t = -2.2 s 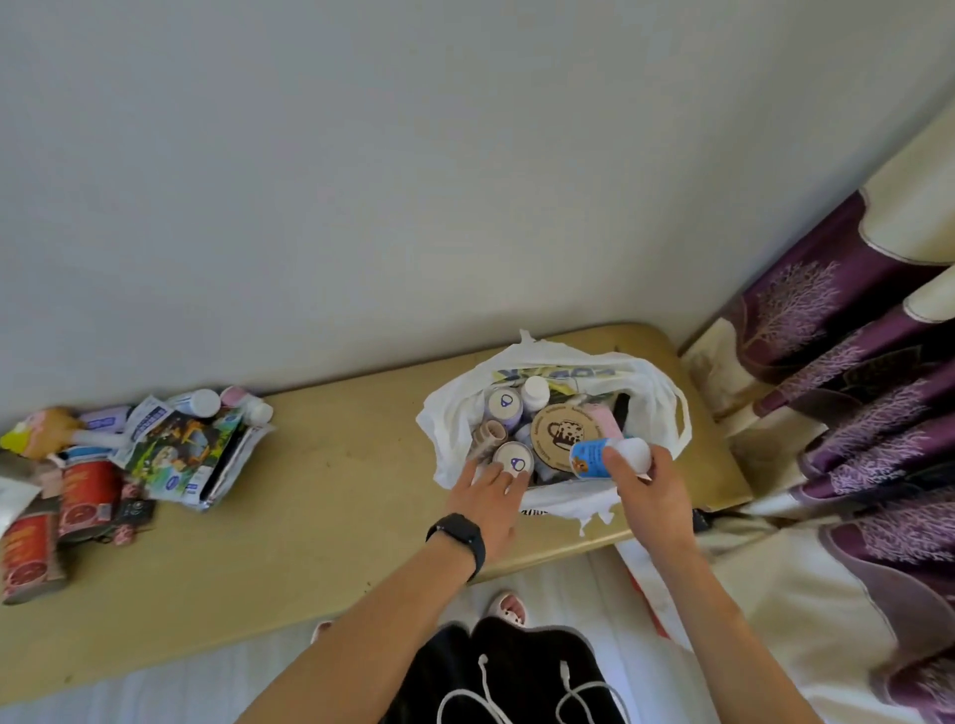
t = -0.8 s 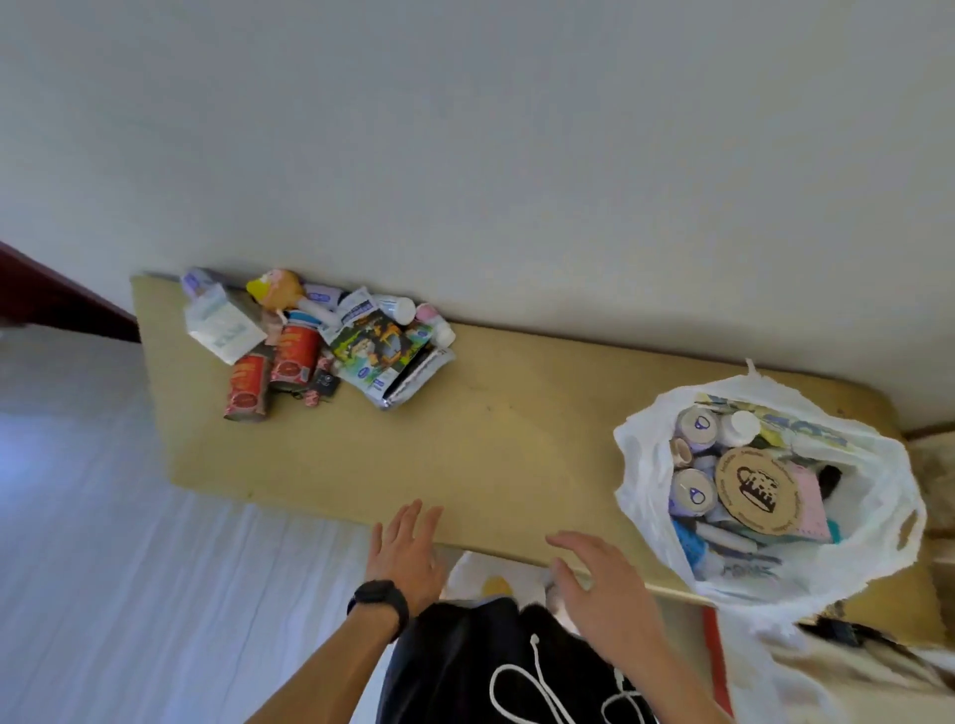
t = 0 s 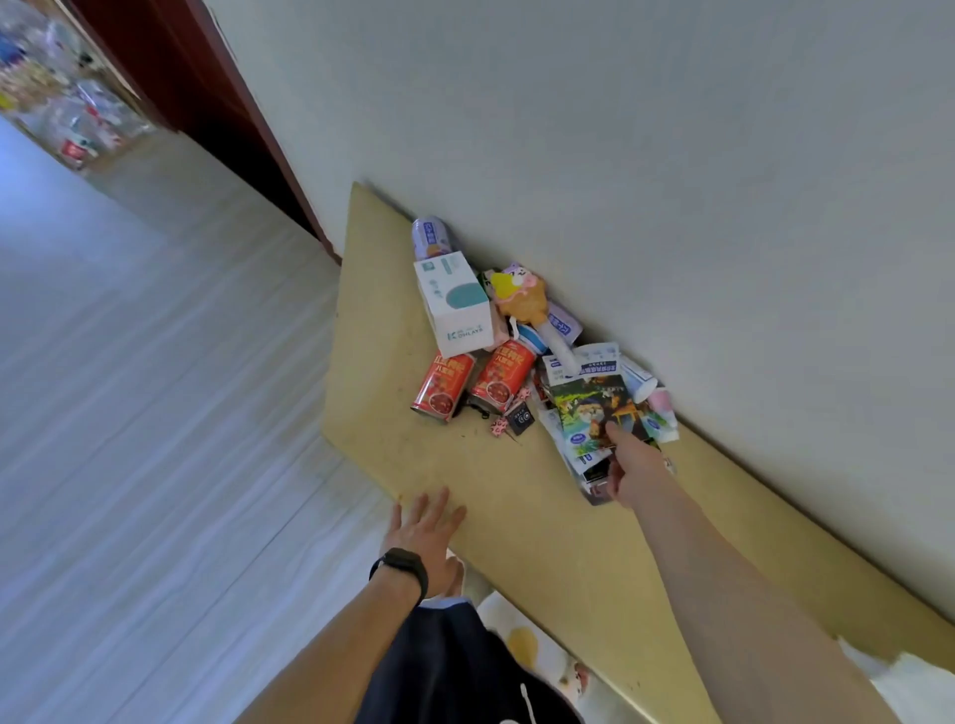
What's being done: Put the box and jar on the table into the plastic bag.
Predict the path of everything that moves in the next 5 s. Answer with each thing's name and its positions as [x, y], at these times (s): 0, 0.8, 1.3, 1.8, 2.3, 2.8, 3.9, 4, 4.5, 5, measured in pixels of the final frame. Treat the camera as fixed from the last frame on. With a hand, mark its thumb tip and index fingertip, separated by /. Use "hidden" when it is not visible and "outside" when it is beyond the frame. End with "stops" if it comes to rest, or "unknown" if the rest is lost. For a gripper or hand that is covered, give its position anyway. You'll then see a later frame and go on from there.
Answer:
white plastic bag: [903, 690] [903, 690] [903, 690] outside outside outside outside stops
green cartoon snack packet: [592, 391] [727, 585] [823, 701] outside outside outside stops
green cartoon snack packet: [594, 433] [749, 663] outside outside stops
large black snack packet: [594, 481] [594, 481] [594, 481] [594, 481] [594, 481] [594, 481] [605, 437] [604, 438] [628, 486] [618, 574]
red can: [445, 384] [445, 384] [445, 384] [445, 384] [445, 384] [445, 384] [445, 384] [445, 384] [446, 375] [431, 459]
left hand: [456, 552]/[462, 499] [719, 590]/[715, 576] [850, 713]/[835, 688] outside outside outside [461, 564]/[479, 519] [454, 530]/[456, 489] [454, 396]/[424, 367] [447, 463]/[429, 473]
right hand: [602, 422]/[606, 437] [770, 680]/[775, 662] outside outside outside outside [601, 467]/[602, 483] [595, 462]/[599, 472] [637, 525]/[650, 533] [640, 640]/[655, 664]

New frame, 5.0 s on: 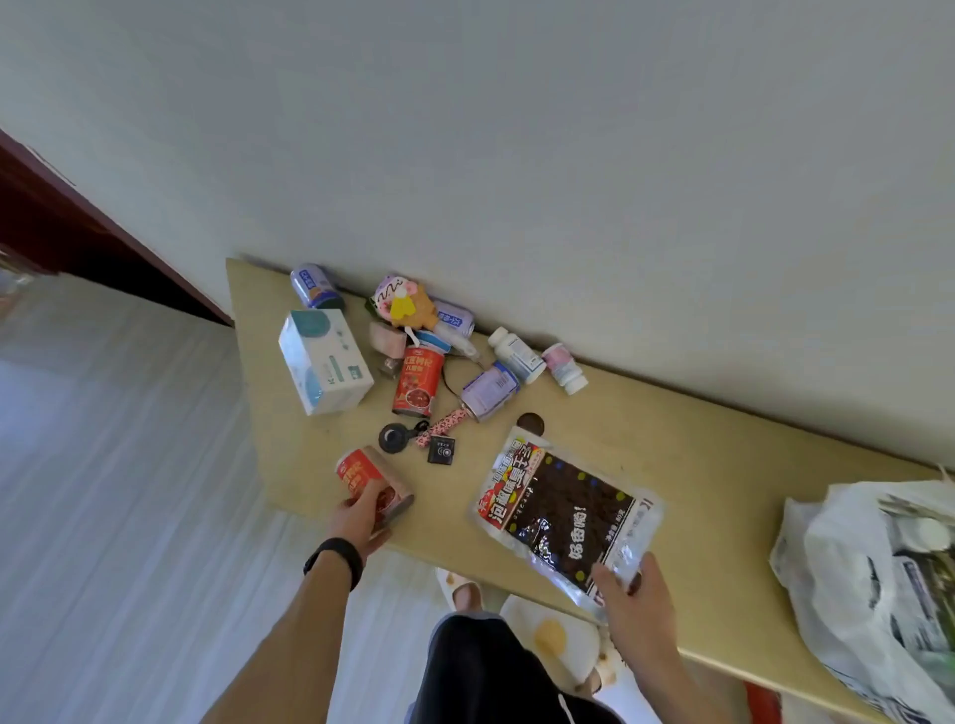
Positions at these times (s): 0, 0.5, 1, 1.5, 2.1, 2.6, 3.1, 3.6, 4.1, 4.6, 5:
white plastic bag: [873, 594] [873, 594] [873, 594] [873, 594] [841, 580] [906, 614] [873, 593] [901, 595] [891, 595] stops
large black snack packet: [567, 517] [626, 581] outside outside outside outside stops
red can: [373, 482] [448, 530] [667, 524] [831, 564] outside outside outside stops
left hand: [387, 479]/[378, 496] [452, 531]/[452, 547] [690, 544]/[680, 543] [868, 596]/[862, 597] outside outside [863, 666]/[844, 621] [923, 604]/[951, 608] [923, 663]/outside [591, 624]/[574, 567] [460, 576]/[449, 526]
right hand: [597, 565]/[617, 581] [678, 622]/[686, 604] outside outside outside outside outside outside outside [703, 660]/[681, 615] [544, 498]/[527, 457]

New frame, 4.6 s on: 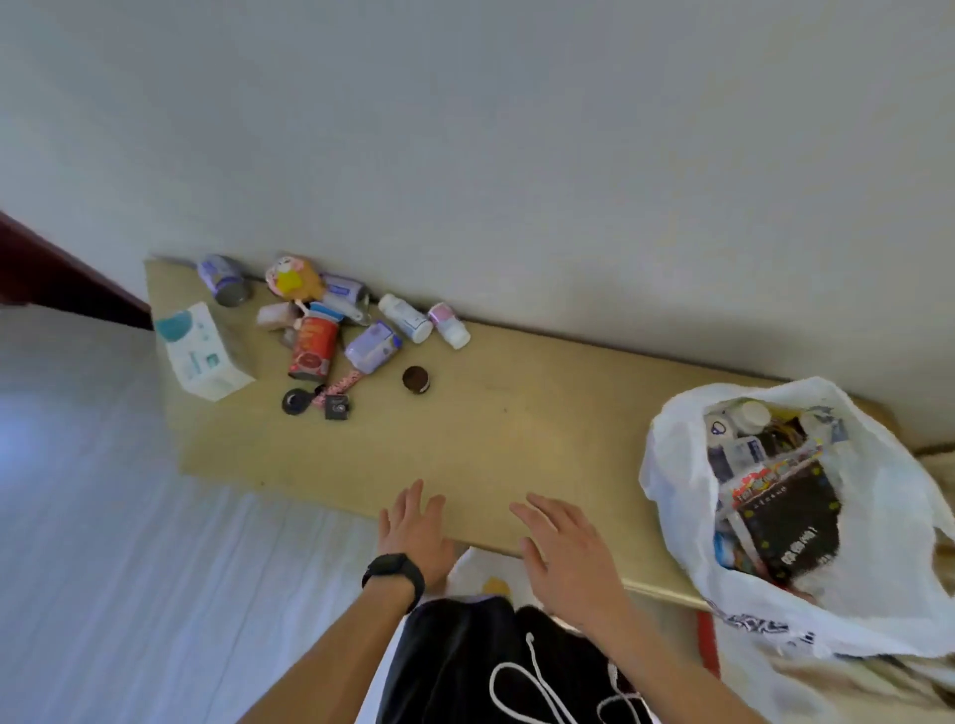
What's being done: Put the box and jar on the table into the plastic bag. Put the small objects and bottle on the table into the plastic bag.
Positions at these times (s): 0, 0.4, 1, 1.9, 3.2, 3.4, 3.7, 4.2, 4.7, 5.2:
white plastic bag: [798, 515] [798, 515] [798, 515] [798, 515] [798, 515] [725, 491] [712, 481] [724, 495] [763, 493] [763, 493]
small dark brown jar: [416, 379] [416, 379] [447, 443] [491, 484] [865, 534] hidden hidden hidden hidden hidden
bunch of small pink and black items: [325, 399] [325, 399] [326, 398] [411, 454] [907, 434] [845, 480] [784, 516] [760, 558] stops
left hand: [449, 534]/[440, 490] [342, 511]/[337, 471] [334, 404]/[334, 381] [419, 460]/[407, 453] outside [913, 523]/[881, 511] [812, 549]/[792, 525] [715, 474]/[746, 442] [432, 470]/[429, 424] [276, 480]/[292, 433]
right hand: [526, 543]/[514, 510] [411, 432]/[400, 400] [438, 452]/[436, 438] [476, 491]/[475, 466] [856, 528]/[865, 512] [867, 611]/[926, 601] [947, 670]/outside [898, 623]/[928, 581] [536, 463]/[520, 452] [415, 350]/[423, 317]

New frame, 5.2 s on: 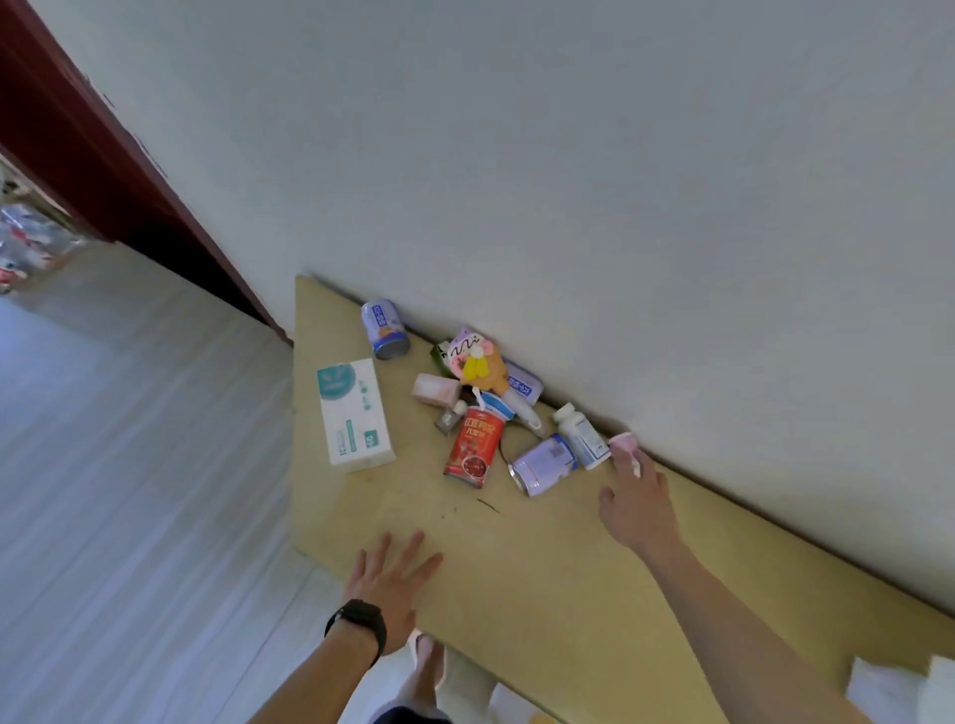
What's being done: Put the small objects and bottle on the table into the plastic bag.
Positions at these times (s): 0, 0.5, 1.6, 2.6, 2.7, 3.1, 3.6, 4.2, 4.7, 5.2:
white plastic bag: [906, 693] [906, 693] [906, 693] outside outside [856, 707] outside outside stops
small pink and white bottle: [625, 451] [607, 547] outside hidden hidden hidden hidden hidden hidden hidden
lavender drink can: [543, 464] [543, 464] [721, 615] outside outside outside outside outside stops
left hand: [411, 604]/[437, 546] [471, 538]/[477, 518] [771, 652]/[716, 631] outside outside outside outside outside [473, 634]/[480, 575] [452, 598]/[458, 551]
right hand: [606, 495]/[616, 452] [602, 565]/[616, 519] outside outside outside outside outside outside [612, 608]/[605, 561] [556, 463]/[566, 416]

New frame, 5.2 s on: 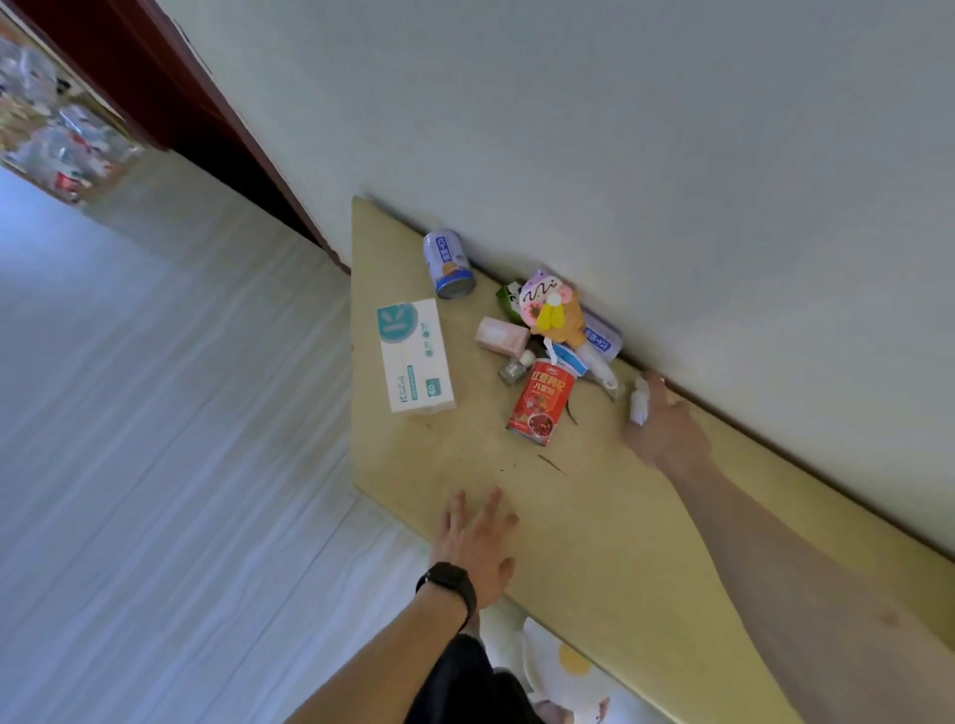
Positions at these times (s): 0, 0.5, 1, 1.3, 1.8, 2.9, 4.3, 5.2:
red can: [542, 402] [543, 394] [590, 548] outside outside outside outside outside
white bottle with pale blue label: [640, 400] [626, 572] [693, 641] outside outside outside stops
left hand: [510, 554]/[517, 507] [558, 438]/[519, 401] [617, 599]/[588, 526] outside/[853, 716] outside outside outside outside/[712, 691]
right hand: [629, 427]/[646, 376] [612, 577]/[646, 534] [708, 648]/[706, 601] outside outside outside outside outside

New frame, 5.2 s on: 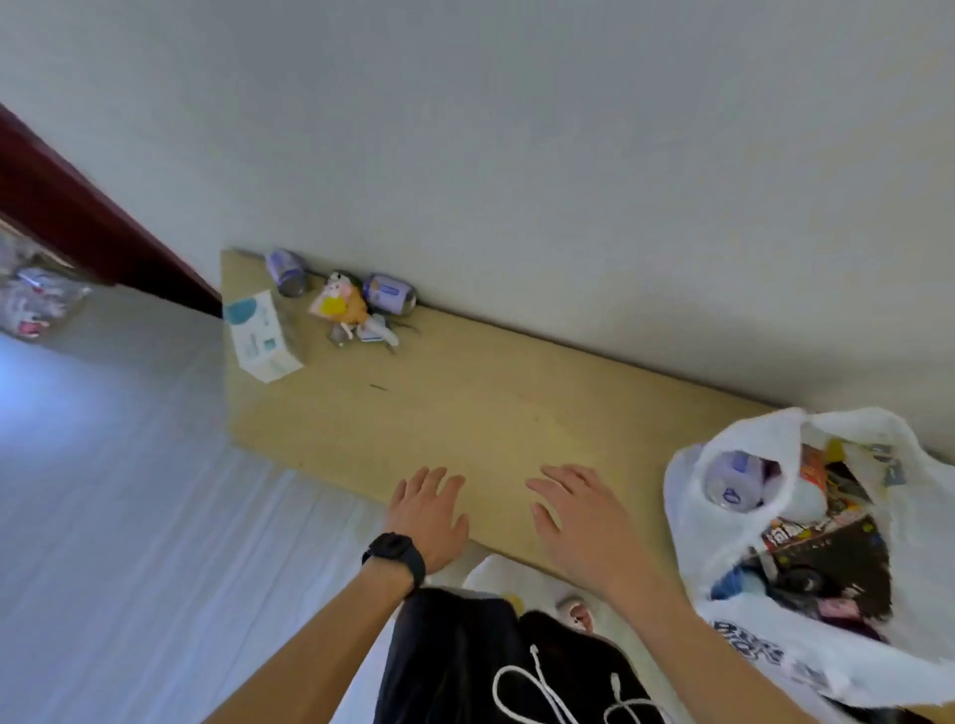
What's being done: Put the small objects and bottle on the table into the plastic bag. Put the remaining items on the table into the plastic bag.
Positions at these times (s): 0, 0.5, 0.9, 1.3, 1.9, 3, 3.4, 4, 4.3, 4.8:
white plastic bag: [818, 552] [818, 552] [818, 552] [818, 552] [818, 552] [777, 548] [763, 524] [766, 532] [771, 541] [783, 512]
orange cartoon toy with white handle: [343, 302] [343, 302] [353, 308] [364, 298] [537, 347] [878, 585] [878, 585] [878, 585] [878, 585] hidden
white and teal box: [263, 336] [263, 336] [263, 336] [268, 331] [339, 356] outside [900, 602] [876, 634] [889, 644] [889, 644]
left hand: [464, 510]/[461, 471] [285, 432]/[283, 404] [255, 425]/[261, 401] [270, 308]/[222, 297] [338, 351]/[302, 321] outside [849, 627]/outside [825, 635]/[908, 614] [820, 540]/[936, 494] [748, 358]/[770, 364]
right hand: [536, 502]/[525, 478] [366, 363]/[377, 341] [376, 335]/[383, 325] [349, 340]/[350, 341] [480, 402]/[480, 390] outside outside outside outside outside

